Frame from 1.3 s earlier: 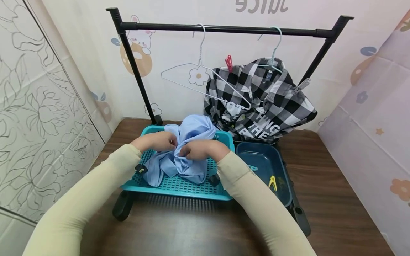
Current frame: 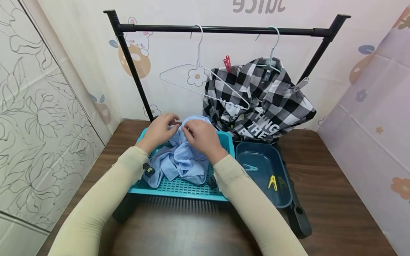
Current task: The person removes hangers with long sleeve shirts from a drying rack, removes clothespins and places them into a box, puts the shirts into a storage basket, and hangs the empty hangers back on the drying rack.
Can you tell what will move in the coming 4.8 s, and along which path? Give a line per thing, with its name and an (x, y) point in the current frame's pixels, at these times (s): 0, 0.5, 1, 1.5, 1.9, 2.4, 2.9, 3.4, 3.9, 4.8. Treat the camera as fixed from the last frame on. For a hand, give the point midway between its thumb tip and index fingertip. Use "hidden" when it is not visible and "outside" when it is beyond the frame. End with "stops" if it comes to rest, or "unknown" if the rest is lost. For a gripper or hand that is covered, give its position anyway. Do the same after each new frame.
light blue shirt: (181, 155) (182, 153) (182, 147) (180, 148) (182, 155) (183, 158) (182, 158) (182, 160) (183, 164) (182, 170)
left hand: (185, 123) (186, 128) (180, 118) (173, 122) (182, 143) (184, 157) (189, 126) (188, 125) (187, 137) (184, 177)
right hand: (190, 130) (207, 127) (207, 121) (198, 124) (193, 147) (194, 162) (196, 126) (202, 129) (200, 138) (200, 180)

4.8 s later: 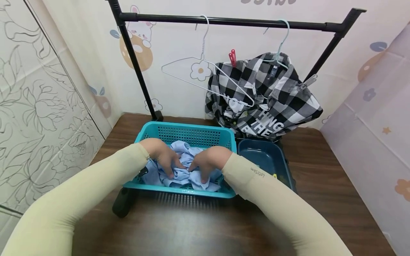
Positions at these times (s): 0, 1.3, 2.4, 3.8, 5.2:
left hand: (185, 174) (178, 158) (170, 154) (151, 80) (147, 66)
right hand: (201, 178) (207, 168) (233, 163) (290, 129) (329, 103)

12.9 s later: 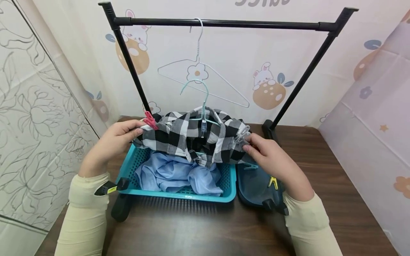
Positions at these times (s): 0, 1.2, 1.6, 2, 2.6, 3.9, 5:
black and white plaid shirt: (193, 137) (196, 138) (195, 133) (195, 134) (195, 137) (197, 141) (211, 134)
mint green hanger: (204, 117) (203, 117) (195, 109) (196, 108) (205, 113) (208, 116) (205, 111)
gray clothespin: (243, 133) (255, 133) (274, 132) (254, 175) stops
right hand: (251, 147) (266, 128) (279, 129) (278, 132) (236, 136) (154, 115) (153, 110)

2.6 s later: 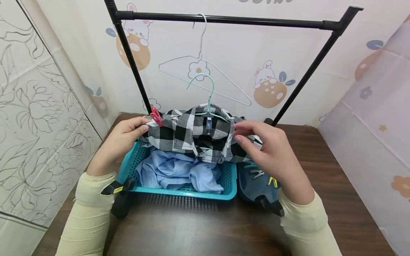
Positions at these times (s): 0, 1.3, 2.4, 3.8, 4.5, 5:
black and white plaid shirt: (199, 135) (201, 140) (215, 133) (199, 134) (203, 134) (203, 134)
red clothespin: (156, 116) (157, 112) (158, 117) (227, 118) (274, 132) (281, 138)
right hand: (243, 134) (158, 113) (157, 108) (232, 115) (282, 128) (290, 135)

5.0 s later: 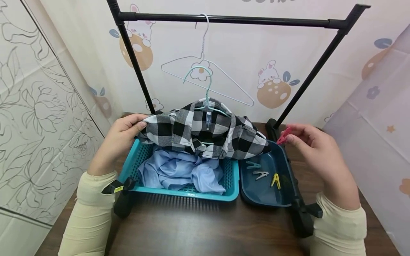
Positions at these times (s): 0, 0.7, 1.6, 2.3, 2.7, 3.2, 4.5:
black and white plaid shirt: (203, 132) (205, 131) (210, 127) (210, 127) (210, 127) (207, 131) (205, 134)
mint green hanger: (207, 105) (208, 105) (222, 102) (218, 102) (216, 102) (205, 109) (193, 119)
red clothespin: (284, 136) (264, 189) stops
left hand: (154, 121) (153, 121) (149, 124) (148, 124) (148, 125) (156, 126) (170, 132)
right hand: (294, 133) (271, 136) (281, 130) (279, 131) (281, 131) (272, 134) (263, 137)

